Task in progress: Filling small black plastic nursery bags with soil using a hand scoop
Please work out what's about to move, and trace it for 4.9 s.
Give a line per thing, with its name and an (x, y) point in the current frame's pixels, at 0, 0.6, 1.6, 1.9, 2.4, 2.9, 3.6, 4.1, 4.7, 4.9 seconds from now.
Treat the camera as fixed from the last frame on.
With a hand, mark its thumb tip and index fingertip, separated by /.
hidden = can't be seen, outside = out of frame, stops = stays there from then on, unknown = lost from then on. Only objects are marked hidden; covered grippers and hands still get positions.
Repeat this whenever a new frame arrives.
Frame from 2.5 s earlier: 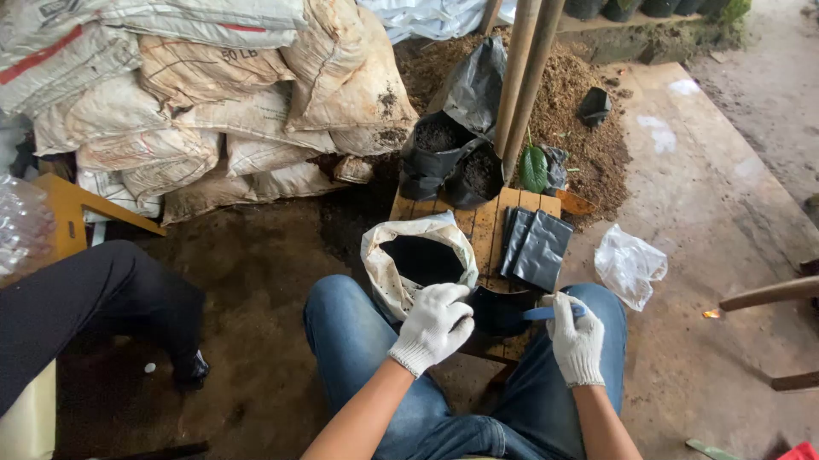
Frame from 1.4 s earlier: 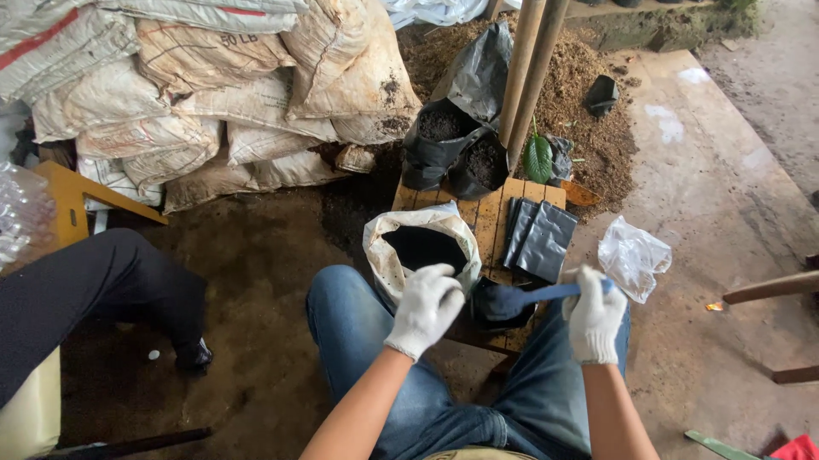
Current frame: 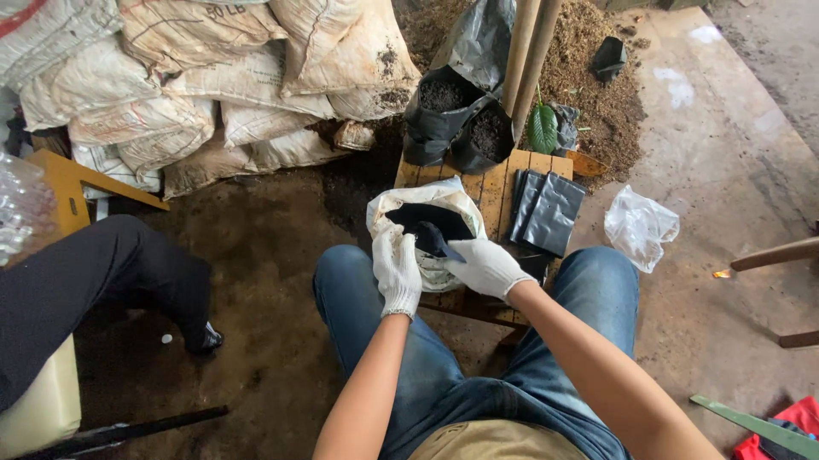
blue plastic hand scoop: (442, 248) (455, 223) (482, 225) (511, 237) (558, 277) (545, 294) (539, 282) (537, 284) (530, 288) (528, 289)
left hand: (410, 231)/(400, 226) (407, 233)/(400, 229) (430, 240)/(422, 225) (459, 257)/(453, 235) (489, 282)/(492, 261) (493, 296)/(493, 278) (492, 295)/(490, 281) (492, 295)/(487, 287) stops
right hand: (446, 264)/(448, 249) (463, 207)/(467, 207) (526, 209)/(507, 210) (573, 221)/(547, 223) (610, 254)/(585, 258) (532, 287)/(525, 285) (560, 276)/(544, 274) (544, 274)/(533, 277) (537, 275)/(525, 281) (542, 282)/(524, 285)

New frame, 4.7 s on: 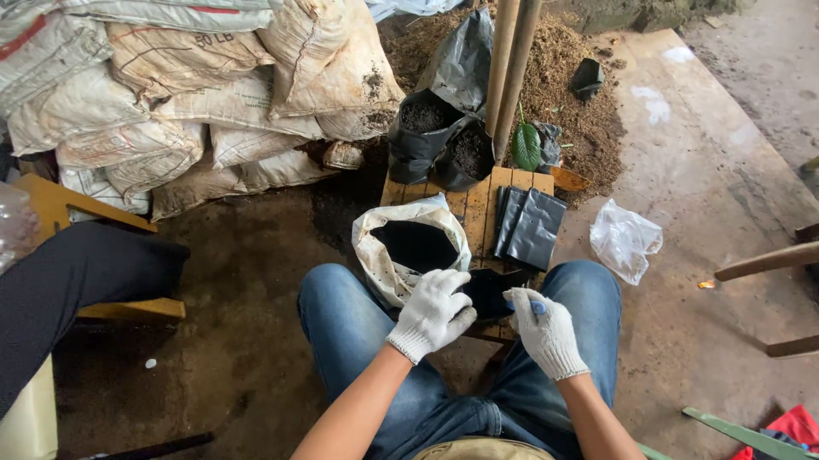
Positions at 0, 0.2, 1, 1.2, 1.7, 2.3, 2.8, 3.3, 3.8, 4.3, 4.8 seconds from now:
blue plastic hand scoop: (512, 303) (511, 303) (519, 306) (517, 305) (511, 306) (516, 304) (519, 304) (506, 266) (448, 244) (406, 250) (444, 252)
left hand: (475, 308)/(466, 304) (474, 308)/(467, 299) (471, 301)/(465, 298) (470, 301)/(464, 298) (467, 296)/(462, 294) (449, 280)/(447, 277) (449, 278)/(446, 273) (424, 264)/(420, 258) (387, 266)/(384, 259) stops
right hand: (518, 289)/(508, 296) (523, 296)/(507, 300) (529, 300)/(518, 299) (527, 297)/(515, 301) (518, 300)/(506, 302) (528, 297)/(514, 297) (529, 298)/(517, 296) (534, 266)/(517, 265) (444, 252)/(441, 242) (402, 271)/(392, 258) (433, 255)/(434, 250)

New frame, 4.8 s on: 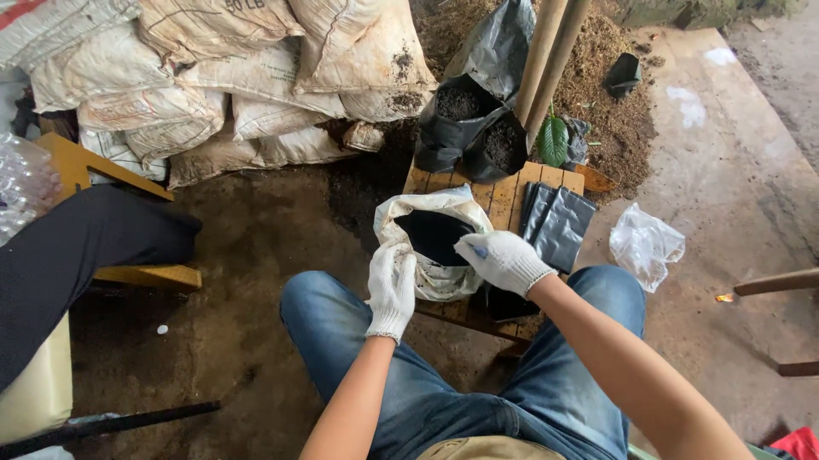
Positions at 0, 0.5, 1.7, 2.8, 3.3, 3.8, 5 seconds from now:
blue plastic hand scoop: (471, 247) (469, 242) (467, 239) (532, 263) (573, 289) (546, 300) (544, 297)
left hand: (410, 254)/(404, 247) (412, 254)/(407, 248) (413, 254)/(408, 247) (462, 270)/(458, 254) (490, 285)/(489, 271) stops
right hand: (461, 248)/(461, 243) (463, 242)/(455, 246) (479, 221)/(466, 230) (587, 247)/(549, 251) (624, 264)/(596, 289) (541, 288)/(533, 311) (560, 292)/(540, 296)

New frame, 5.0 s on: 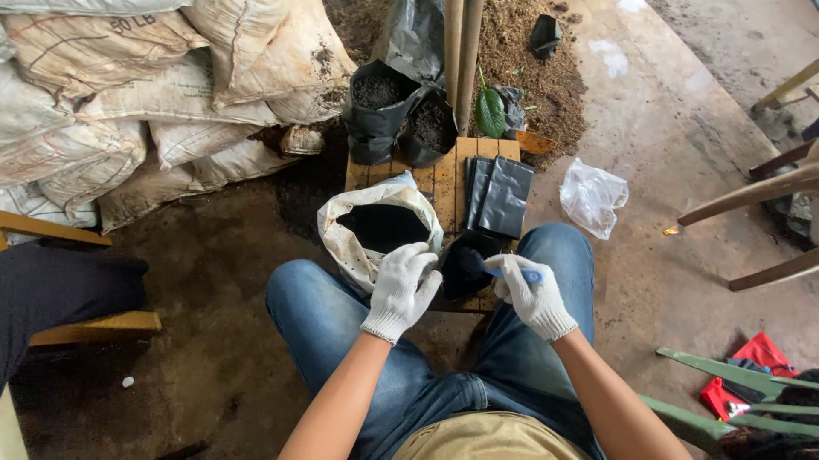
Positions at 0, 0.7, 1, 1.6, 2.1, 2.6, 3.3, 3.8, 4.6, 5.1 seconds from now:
blue plastic hand scoop: (491, 270) (494, 264) (496, 264) (493, 270) (482, 269) (480, 281) (486, 285) stops
right hand: (505, 261)/(489, 269) (501, 250)/(490, 262) (503, 249)/(492, 259) (485, 253)/(490, 260) (486, 251)/(486, 263) (492, 269)/(490, 281) (493, 270)/(490, 285) (498, 268)/(494, 282) stops

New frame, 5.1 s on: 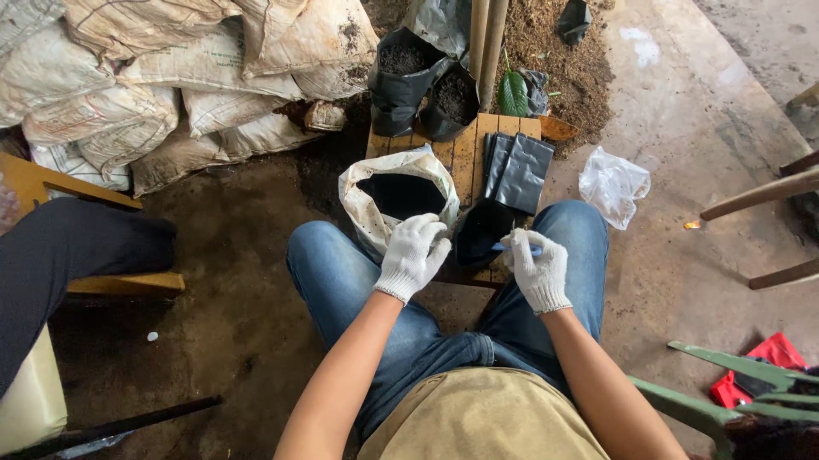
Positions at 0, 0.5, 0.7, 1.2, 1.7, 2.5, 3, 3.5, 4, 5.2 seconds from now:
blue plastic hand scoop: (500, 247) (503, 237) (496, 237) (496, 222) (496, 224) (484, 202) (435, 207) (428, 208) (416, 181) (405, 197)
left hand: (446, 240)/(445, 228) (448, 241)/(446, 228) (447, 242)/(444, 228) (447, 241)/(444, 227) (447, 238)/(445, 225) (420, 229)/(416, 215) (406, 227)/(400, 216) (401, 222)/(392, 215) stops
right hand: (512, 232)/(504, 244) (493, 216)/(500, 241) (487, 213)/(497, 241) (485, 204)/(495, 230) (491, 206)/(489, 226) (505, 188)/(490, 198) (440, 219)/(436, 206) (436, 223)/(438, 221) (420, 193)/(429, 190) (430, 216)/(422, 204)

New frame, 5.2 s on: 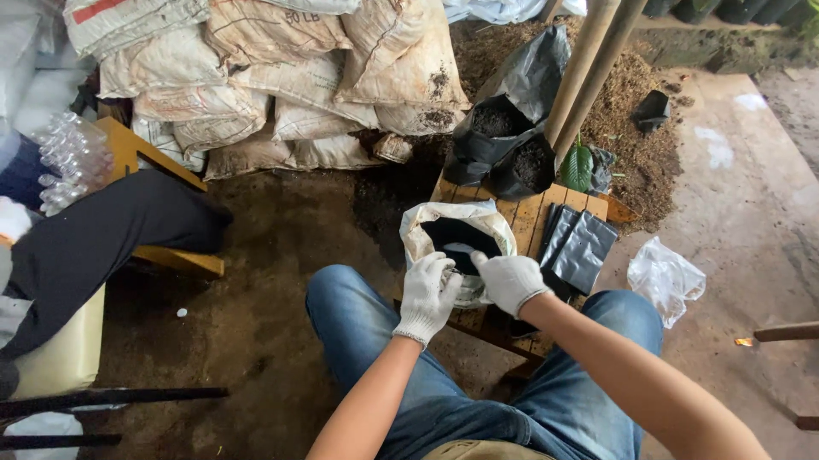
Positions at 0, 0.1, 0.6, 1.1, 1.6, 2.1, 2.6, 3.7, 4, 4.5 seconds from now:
blue plastic hand scoop: (466, 250) (477, 235) (480, 261) (480, 248) (506, 249) (501, 236) (488, 248) (491, 230) (487, 233) (489, 242)
left hand: (458, 275)/(453, 264) (457, 275)/(451, 265) (459, 274)/(453, 264) (457, 274)/(452, 266) (460, 273)/(453, 265) (460, 272)/(453, 263) (460, 272)/(454, 263) (471, 268)/(467, 258) stops
right hand: (487, 275)/(480, 261) (492, 273)/(493, 253) (495, 283)/(499, 288) (496, 287)/(498, 279) (489, 243)/(517, 263) (497, 237)/(512, 260) (495, 272)/(498, 266) (500, 252)/(501, 241) (497, 256)/(495, 249) (496, 259)/(498, 266)

